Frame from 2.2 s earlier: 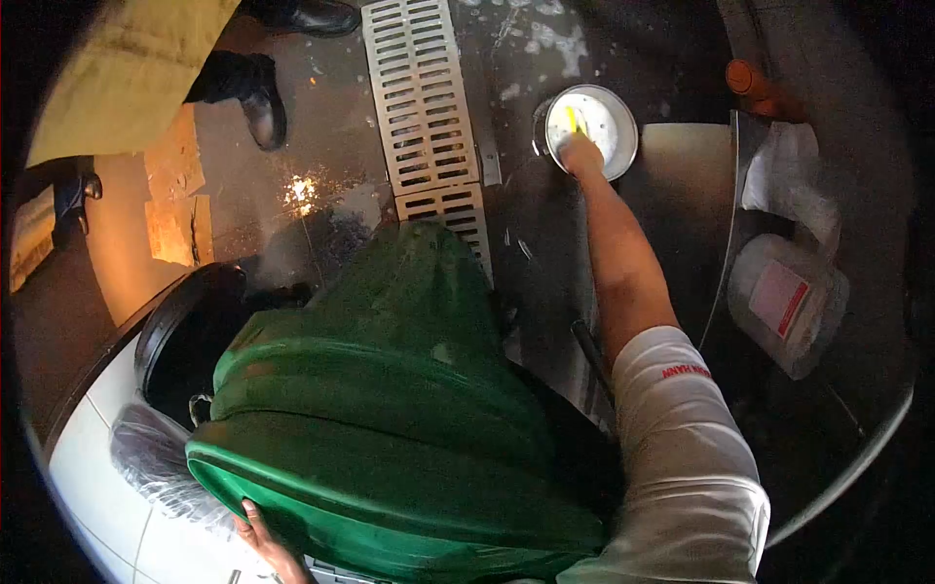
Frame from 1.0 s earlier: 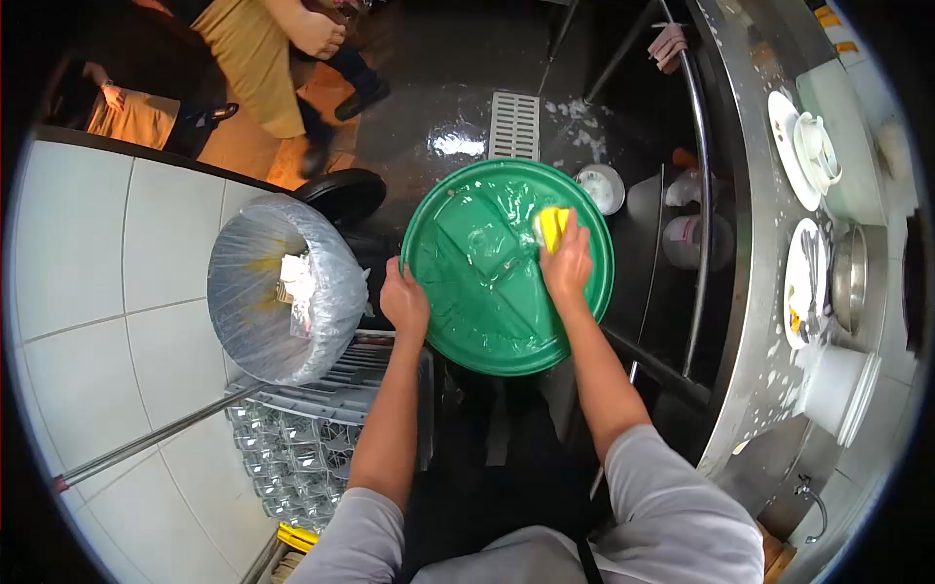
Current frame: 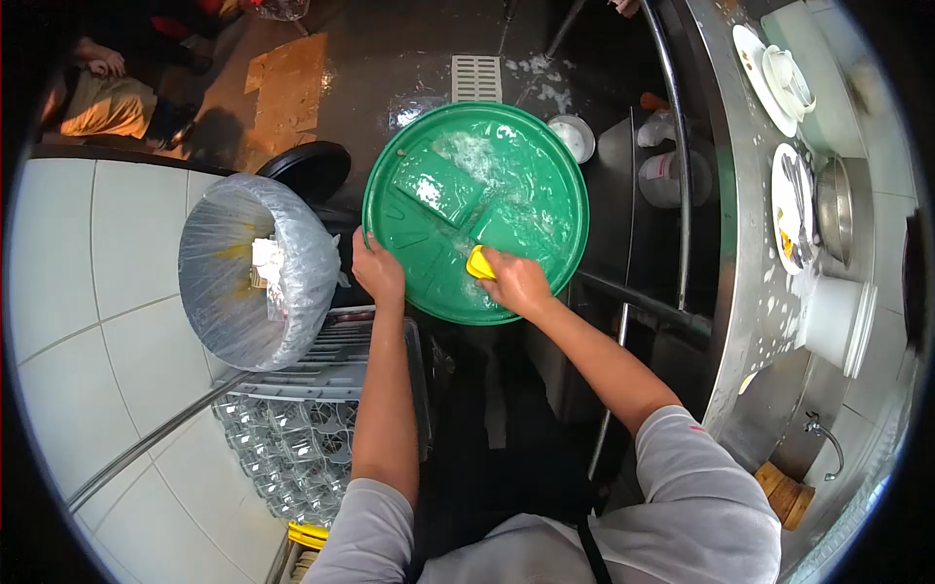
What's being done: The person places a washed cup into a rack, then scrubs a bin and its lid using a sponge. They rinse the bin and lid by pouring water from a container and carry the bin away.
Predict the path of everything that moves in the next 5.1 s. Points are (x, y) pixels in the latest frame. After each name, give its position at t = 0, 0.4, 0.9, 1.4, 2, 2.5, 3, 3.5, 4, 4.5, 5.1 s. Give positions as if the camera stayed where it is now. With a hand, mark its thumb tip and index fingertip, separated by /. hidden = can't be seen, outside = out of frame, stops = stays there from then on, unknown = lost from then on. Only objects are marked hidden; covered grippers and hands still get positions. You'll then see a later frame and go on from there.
yellow scrubbing brush: (484, 264) (395, 186) (510, 150) (487, 126) (498, 155) (485, 234) (431, 248) (501, 169) (432, 257) (494, 126) (509, 238)
left hand: (369, 232)/(364, 226) (376, 241)/(370, 230) (365, 251)/(357, 242) (366, 245)/(358, 224) (364, 249)/(355, 232) (383, 250)/(386, 242) (373, 267)/(371, 262) (384, 277)/(381, 269) (378, 272)/(368, 265) (378, 274)/(369, 263) (390, 266)/(374, 257)
right hand: (478, 282)/(483, 250) (386, 210)/(404, 183) (503, 169)/(518, 150) (469, 143)/(499, 132) (498, 177)/(508, 157) (476, 255)/(499, 237) (416, 261)/(443, 253) (487, 157)/(505, 169) (418, 242)/(431, 248) (480, 143)/(506, 139) (507, 255)/(528, 247)

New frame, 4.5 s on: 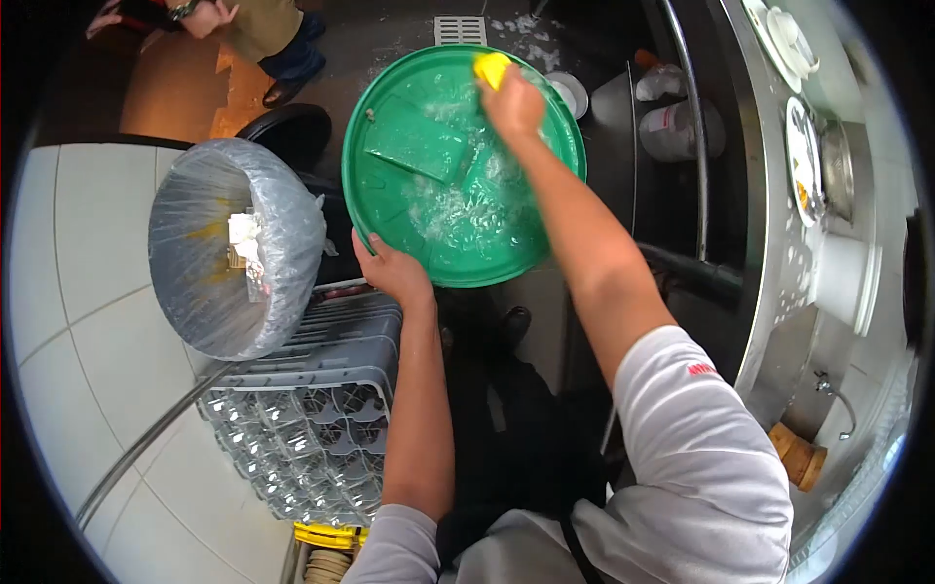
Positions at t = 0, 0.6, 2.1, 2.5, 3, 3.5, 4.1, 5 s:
round green bin lid: (465, 166) (470, 157) (523, 149) (544, 207) (524, 213) (524, 213) (502, 188) (485, 124)
yellow scrubbing brush: (492, 72) (521, 182) (801, 263) stops
translucent cut plastic jug: hidden (717, 505) (717, 505) (717, 505) (713, 506) (709, 499) (782, 468) (688, 324)
left hand: (371, 231)/(359, 221) (384, 223)/(364, 214) (577, 23)/(498, 40) (527, 241)/(498, 226) (448, 363)/(419, 342) (479, 366)/(448, 342) (416, 256)/(400, 255) (415, 191)/(347, 154)
right hand: (480, 86)/(508, 82) (526, 197)/(546, 190) (777, 433)/(792, 424) (713, 531)/(726, 535) (697, 525)/(697, 529) (702, 515)/(695, 508) (759, 504)/(761, 496) (678, 278)/(680, 271)

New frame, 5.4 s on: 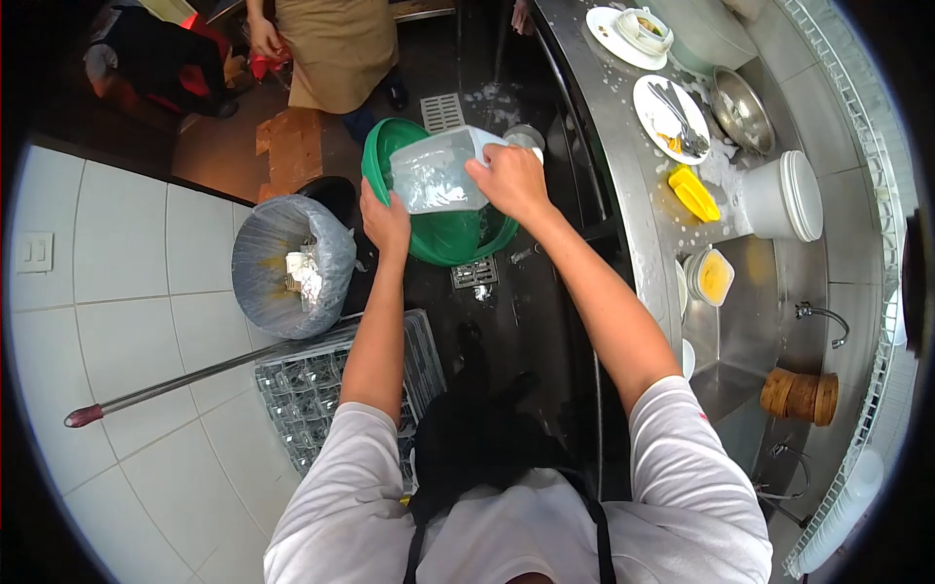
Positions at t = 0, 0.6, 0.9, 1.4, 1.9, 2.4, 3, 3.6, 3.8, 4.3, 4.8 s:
round green bin lid: (394, 158) (426, 168) (450, 169) (372, 161) (371, 101) (354, 102) (380, 106) (391, 130) (387, 144) (401, 134) (400, 132)
yellow scrubbing brush: (694, 194) (694, 194) (694, 194) (694, 194) (694, 194) (654, 165) (467, 197) (477, 219) (482, 208) (480, 216) (479, 225)
translucent cut plastic jug: (446, 169) (550, 136) (761, 274) (711, 503) (770, 461) hidden hidden hidden hidden hidden hidden
left hand: (392, 192)/(365, 175) (446, 140)/(424, 112) (453, 169)/(415, 134) (324, 110)/(330, 83) (352, 60)/(364, 43) (320, 90)/(321, 79) (369, 83)/(375, 65) (410, 143)/(403, 138) (413, 147)/(406, 140) stops
right hand: (471, 164)/(491, 167) (525, 188)/(547, 180) (697, 320)/(706, 328) (694, 502)/(694, 508) (692, 233)/(714, 204) (637, 170)/(653, 155) (463, 195)/(475, 187) (468, 215)/(478, 215) (471, 210)/(478, 209) (437, 229)/(441, 222) (422, 203)/(427, 199)

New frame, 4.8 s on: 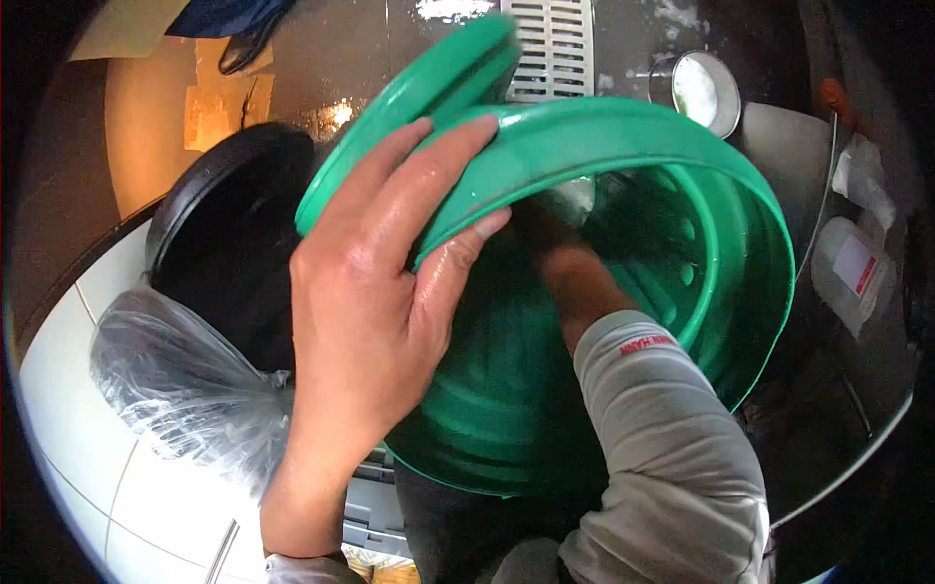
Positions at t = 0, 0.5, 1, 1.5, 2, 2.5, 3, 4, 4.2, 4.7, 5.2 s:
green plastic bin: (584, 292) (577, 289) (582, 292) (582, 292) (588, 288) (570, 320) (570, 335) (575, 347) stops
round green bin lid: (409, 109) (425, 79) (395, 79) (387, 107) (387, 119) (328, 201) (364, 214) (395, 221) (453, 175) (419, 202) (342, 241)
yellow scrubbing brush: (573, 214) (566, 230) hidden hidden hidden (553, 347) (551, 338) (540, 463) (412, 356) (443, 359) (701, 234)
left hand: (464, 212)/(472, 135) (441, 210)/(448, 136) (445, 218)/(450, 141) (447, 210)/(445, 138) (439, 209)/(433, 141) (438, 234)/(438, 160) (430, 256)/(438, 181) (459, 281)/(469, 187) (486, 271)/(468, 178) (503, 285)/(474, 180) (504, 294)/(468, 187)
right hand: (470, 162)/(483, 147) (530, 190)/(537, 194) (533, 177)/(545, 177) (520, 239)/(530, 228) (506, 199)/(511, 198) (538, 296)/(529, 309) (491, 321)/(497, 304) (496, 460)/(528, 454) (466, 313)/(437, 301) (457, 309)/(453, 320) (599, 297)/(628, 278)

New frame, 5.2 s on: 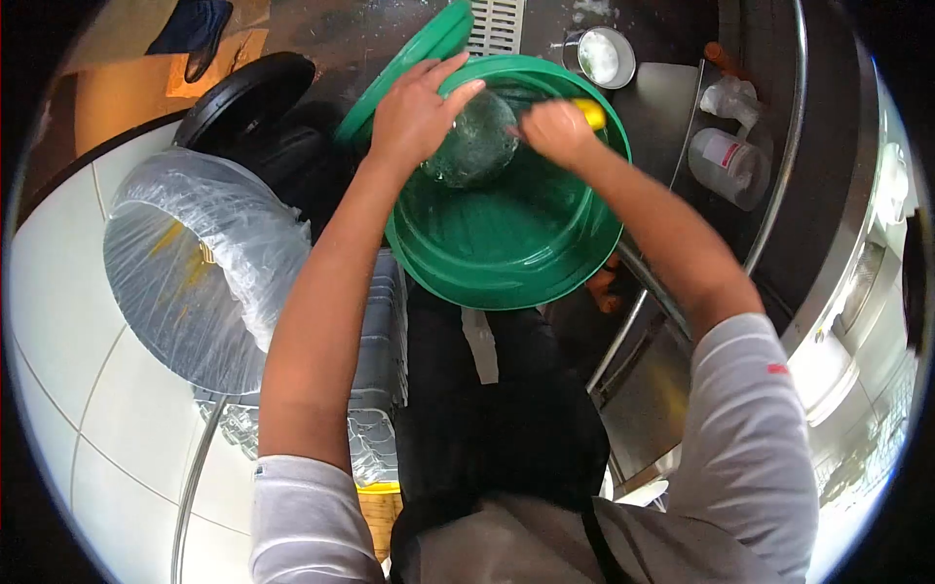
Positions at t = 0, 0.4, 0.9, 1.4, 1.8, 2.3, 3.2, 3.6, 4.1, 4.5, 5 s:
green plastic bin: (507, 184) (525, 181) (525, 163) (518, 145) (543, 157) (552, 151) (548, 145) (549, 149) (555, 147) (558, 151) (599, 177)
round green bin lid: (405, 70) (409, 74) (450, 51) (451, 52) (482, 59) (499, 60) (506, 54) (510, 58) (516, 58) (524, 64) (486, 76)
yellow scrubbing brush: (581, 115) (480, 228) (491, 193) (469, 157) (514, 126) (517, 164) hidden hidden hidden hidden (520, 150)
left hand: (475, 87)/(460, 56) (489, 91)/(467, 61) (484, 93)/(469, 63) (480, 89)/(469, 63) (494, 101)/(484, 72) (489, 103)/(489, 76) (495, 105)/(499, 79) (493, 110)/(501, 83) (493, 112)/(501, 82) (500, 112)/(511, 86) (477, 121)/(475, 87)
right hand: (518, 145)/(536, 137) (463, 226)/(492, 228) (481, 171)/(492, 173) (438, 141)/(441, 134) (513, 136)/(514, 130) (509, 148)/(514, 154) (499, 126)/(503, 130) (507, 126)/(512, 129) (509, 148)/(511, 151) (515, 124)/(515, 128) (508, 156)/(512, 145)

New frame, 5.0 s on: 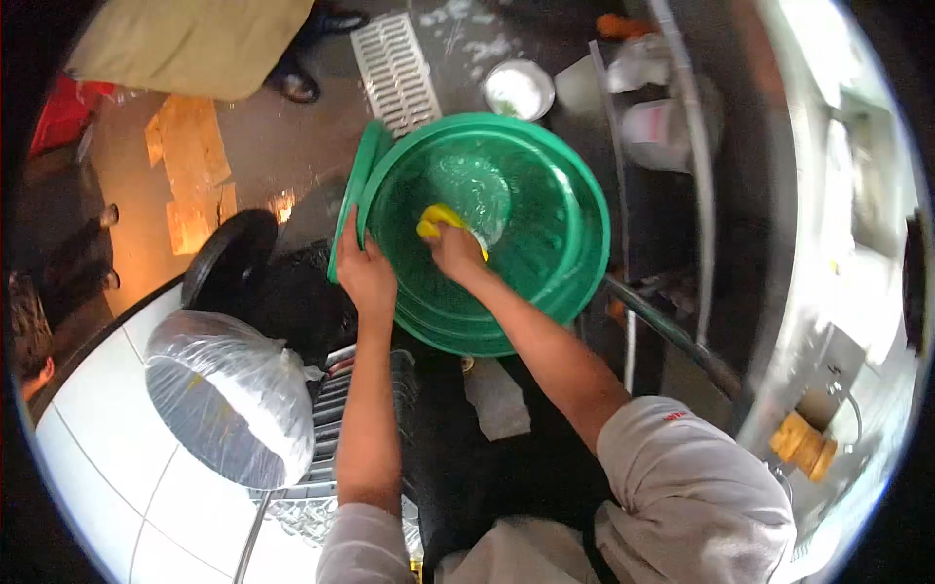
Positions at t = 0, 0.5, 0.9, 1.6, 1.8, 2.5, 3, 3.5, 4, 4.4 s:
green plastic bin: (485, 234) (494, 250) (494, 250) (469, 186) (436, 188) (394, 212) (361, 196) (384, 204) (387, 207) (399, 232)
round green bin lid: (356, 193) (358, 271) (341, 269) (320, 179) (289, 149) (438, 123) (456, 128) (518, 133) (531, 137) (567, 169)
yellow scrubbing brush: (446, 229) (859, 385) (800, 378) stops
left hand: (366, 234)/(351, 207) (372, 270)/(347, 250) (375, 271)/(356, 264) (294, 260)/(307, 260) (269, 223)/(281, 226) (398, 192)/(379, 187) (442, 226)/(407, 217) (302, 149)/(278, 150) (289, 148)/(280, 159) (307, 227)/(291, 218)
right hand: (432, 241)/(435, 228) (835, 423)/(844, 408) (672, 444)/(717, 406) (389, 261)/(402, 238) (357, 255)/(367, 234) (524, 206)/(507, 211) (507, 191)/(522, 195) (515, 214)/(517, 213) (523, 220)/(527, 216) (553, 229)/(545, 224)

